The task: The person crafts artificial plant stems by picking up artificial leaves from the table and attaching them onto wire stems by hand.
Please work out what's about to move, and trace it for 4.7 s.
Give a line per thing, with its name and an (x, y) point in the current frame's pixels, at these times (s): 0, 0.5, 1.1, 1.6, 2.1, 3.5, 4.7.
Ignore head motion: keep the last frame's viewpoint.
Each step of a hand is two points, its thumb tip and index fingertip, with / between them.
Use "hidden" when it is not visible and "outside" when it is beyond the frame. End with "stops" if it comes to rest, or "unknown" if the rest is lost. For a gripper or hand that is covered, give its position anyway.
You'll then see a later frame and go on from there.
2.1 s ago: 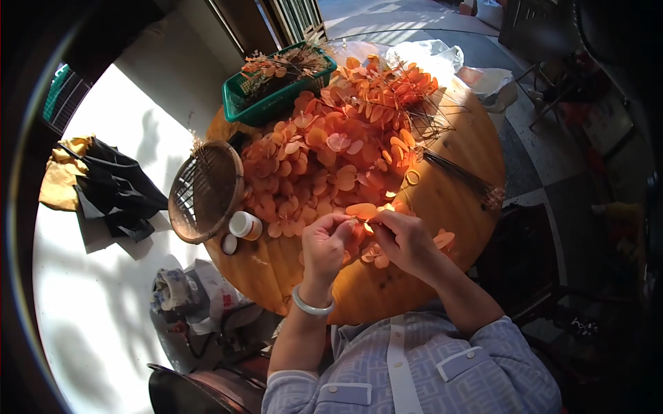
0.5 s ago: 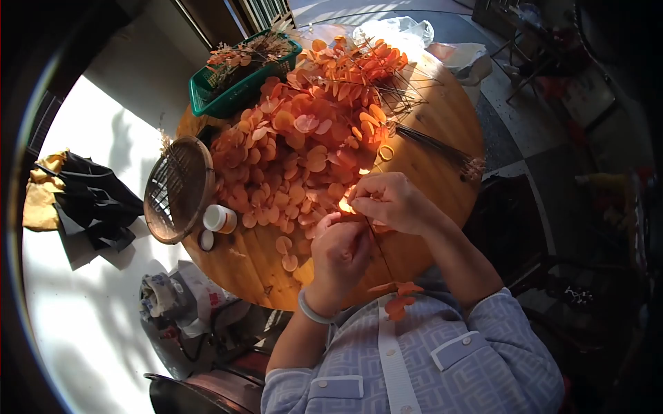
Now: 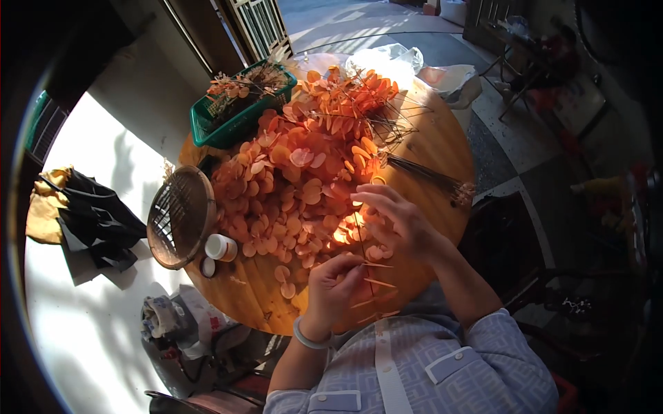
wire stem with orange leaves: (367, 264) (361, 122) (365, 112) hidden hidden hidden hidden
small orange artificial leaf sprig: hidden hidden hidden (378, 247) (345, 243) (346, 251) (410, 217)
left hand: (361, 267)/(364, 264) (327, 235)/(334, 228) (293, 266)/(293, 260) (375, 250)/(368, 249) (344, 243)/(346, 237) (356, 250)/(349, 252) (406, 219)/(403, 221)
right hand: (366, 222)/(358, 197) (380, 143)/(378, 140) (374, 131)/(374, 128) (436, 170)/(438, 172) (423, 167)/(425, 168) (396, 190)/(390, 195) (419, 213)/(410, 204)

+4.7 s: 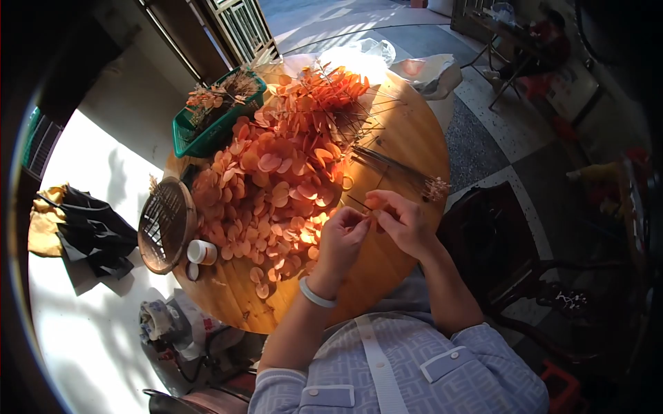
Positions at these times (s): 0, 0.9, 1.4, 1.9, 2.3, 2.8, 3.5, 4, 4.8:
wire stem with orange leaves: (371, 210) (342, 245) (346, 249) (340, 267) (336, 252) (375, 229) (350, 260) (347, 263) (349, 280)
small orange artificial leaf sprig: (371, 215) (329, 247) (331, 247) (328, 245) (346, 298) (381, 280) (391, 281) (397, 281) (404, 289)
orange artificial leaf sprig: (259, 283) (259, 283) (259, 283) (259, 283) (259, 283) (259, 283) (314, 266) (314, 260) (317, 260)
left hand: (367, 218)/(365, 220) (323, 243)/(328, 241) (325, 248)/(325, 243) (323, 255)/(322, 251) (336, 303)/(336, 298) (261, 295)/(259, 289) (308, 277)/(312, 269) stops
right hand: (379, 211)/(370, 202) (358, 251)/(349, 244) (359, 256)/(349, 248) (346, 238)/(339, 233) (327, 188)/(326, 195) (362, 184)/(356, 192) (324, 260)/(316, 257) (329, 261)/(321, 256) (331, 276)/(322, 269)

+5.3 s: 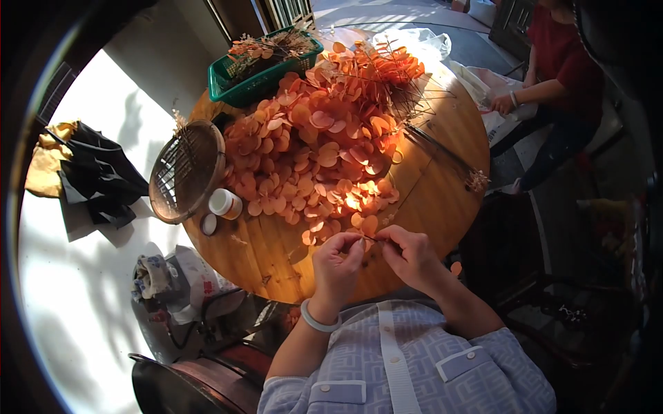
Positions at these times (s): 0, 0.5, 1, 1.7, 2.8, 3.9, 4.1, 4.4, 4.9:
wire stem with orange leaves: (404, 252) (404, 244) (382, 253) (389, 250) (414, 177) (436, 213) (448, 219) (435, 227) (407, 243)
small orange artificial leaf sprig: (455, 269) (470, 255) (445, 275) (408, 301) (415, 246) (485, 229) (492, 238) (482, 242) (478, 259)
orange artificial leaf sprig: (365, 228) (361, 227) (358, 233) (379, 266) (414, 233) hidden hidden hidden hidden
orange artificial leaf sprig: hidden hidden hidden hidden hidden hidden (286, 102) (307, 142) (373, 230)
left hand: (360, 240)/(362, 238) (364, 243)/(363, 240) (351, 229)/(352, 229) (386, 254)/(385, 250) (292, 206)/(281, 192) (306, 119)/(300, 97) (301, 119)/(299, 113) (298, 152)/(292, 155) (373, 247)/(376, 246)
right hand: (383, 245)/(379, 238) (383, 246)/(372, 223) (363, 231)/(361, 225) (379, 218)/(377, 220) (416, 164)/(408, 169) (424, 208)/(420, 205) (434, 218)/(430, 215) (420, 224)/(415, 220) (384, 237)/(379, 234)

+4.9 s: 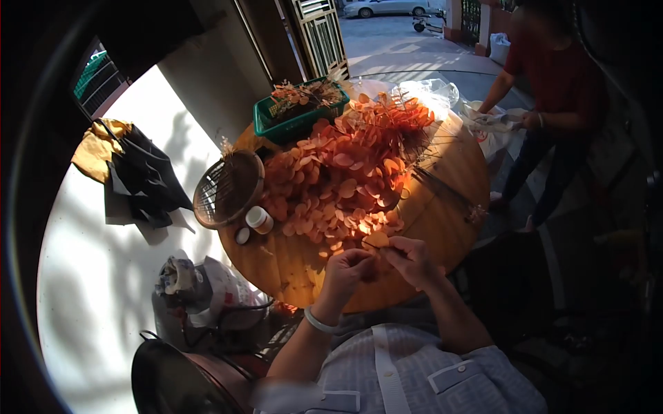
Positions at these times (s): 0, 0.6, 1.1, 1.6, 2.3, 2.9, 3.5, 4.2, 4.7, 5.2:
wire stem with orange leaves: (402, 256) (403, 270) (399, 270) (388, 265) (401, 258) (414, 233) (412, 230) (394, 236) (392, 240) (382, 238)
small orange artificial leaf sprig: (464, 273) (457, 291) (457, 292) (420, 289) (399, 305) (453, 256) (455, 247) (440, 255) (434, 260) (413, 262)
orange artificial leaf sprig: hidden (448, 284) (447, 286) (410, 287) hidden hidden hidden hidden hidden hidden
orange artificial leaf sprig: (374, 243) (375, 250) (376, 252) (373, 247) (402, 281) hidden hidden hidden hidden hidden
orange artificial leaf sprig: hidden hidden hidden hidden hidden (344, 186) (350, 185) (361, 220) stops
left hand: (373, 256)/(376, 257) (366, 256)/(371, 257) (368, 259)/(368, 257) (369, 259)/(369, 253) (388, 287)/(391, 271) (343, 193)/(342, 186) (341, 182)/(342, 181) (356, 223)/(357, 225) (358, 222)/(357, 222) (363, 228)/(360, 229)
right hand: (383, 249)/(379, 248) (396, 270)/(392, 262) (395, 270)/(392, 264) (386, 239)/(383, 235) (407, 211)/(400, 219) (399, 225)/(397, 230) (396, 227)/(395, 227) (373, 231)/(373, 227) (373, 233)/(370, 223) (368, 215)/(368, 211)

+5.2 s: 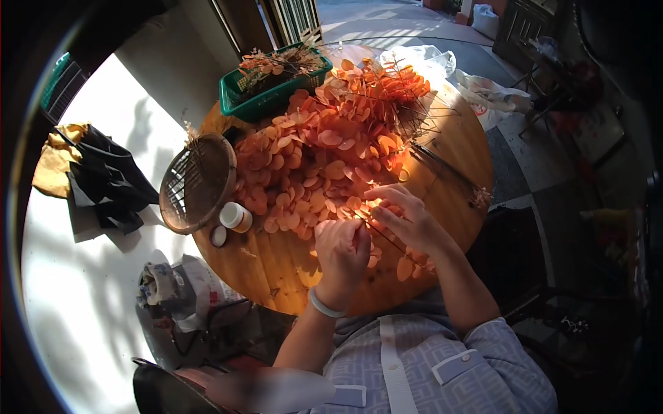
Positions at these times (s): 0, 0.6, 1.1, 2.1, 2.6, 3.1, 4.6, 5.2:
wire stem with orange leaves: (390, 240) (401, 251) (386, 197) hidden hidden hidden hidden hidden
small orange artificial leaf sprig: (428, 268) (413, 313) hidden hidden hidden hidden hidden hidden
orange artificial leaf sprig: (368, 215) (403, 278) hidden hidden hidden hidden hidden hidden
small orange artificial leaf sprig: hidden hidden hidden hidden hidden (355, 191) (349, 228) (356, 234)
left hand: (366, 228)/(362, 229) (400, 262)/(401, 261) (386, 199)/(392, 194) (377, 135)/(375, 138) (389, 206)/(390, 194) (358, 194)/(357, 190) (342, 229)/(346, 226) (346, 235)/(346, 230)
right hand: (372, 213)/(370, 206) (384, 198)/(382, 200) (400, 202)/(395, 189) (437, 193)/(437, 190) (437, 229)/(432, 220) (433, 194)/(429, 186) (370, 237)/(362, 227) (374, 239)/(366, 226)

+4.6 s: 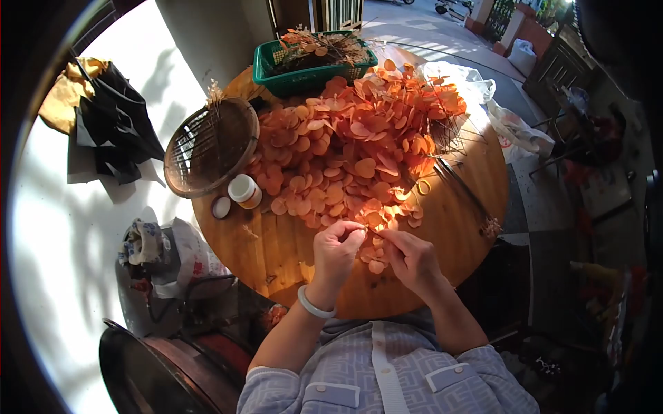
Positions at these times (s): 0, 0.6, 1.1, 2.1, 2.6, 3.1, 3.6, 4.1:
wire stem with orange leaves: (399, 246) (402, 249) (394, 266) (409, 231) (367, 211) (383, 206) (396, 216) (398, 241)
small orange artificial leaf sprig: (368, 230) (374, 238) (379, 256) (424, 278) (429, 266) (434, 253) (439, 241) (448, 271)
orange artificial leaf sprig: hidden hidden hidden hidden (339, 206) (340, 203) (354, 209) (357, 213)
left hand: (361, 230)/(365, 228) (364, 237)/(366, 232) (377, 253)/(377, 245) (297, 189)/(295, 190) (331, 206)/(339, 203) (338, 206)/(340, 196) (347, 209)/(350, 209) (347, 214)/(353, 214)
right hand: (388, 244)/(383, 233) (390, 247)/(386, 232) (384, 237)/(380, 222) (391, 201)/(381, 206) (349, 204)/(342, 194) (361, 200)/(355, 195) (370, 205)/(367, 192) (375, 231)/(373, 218)

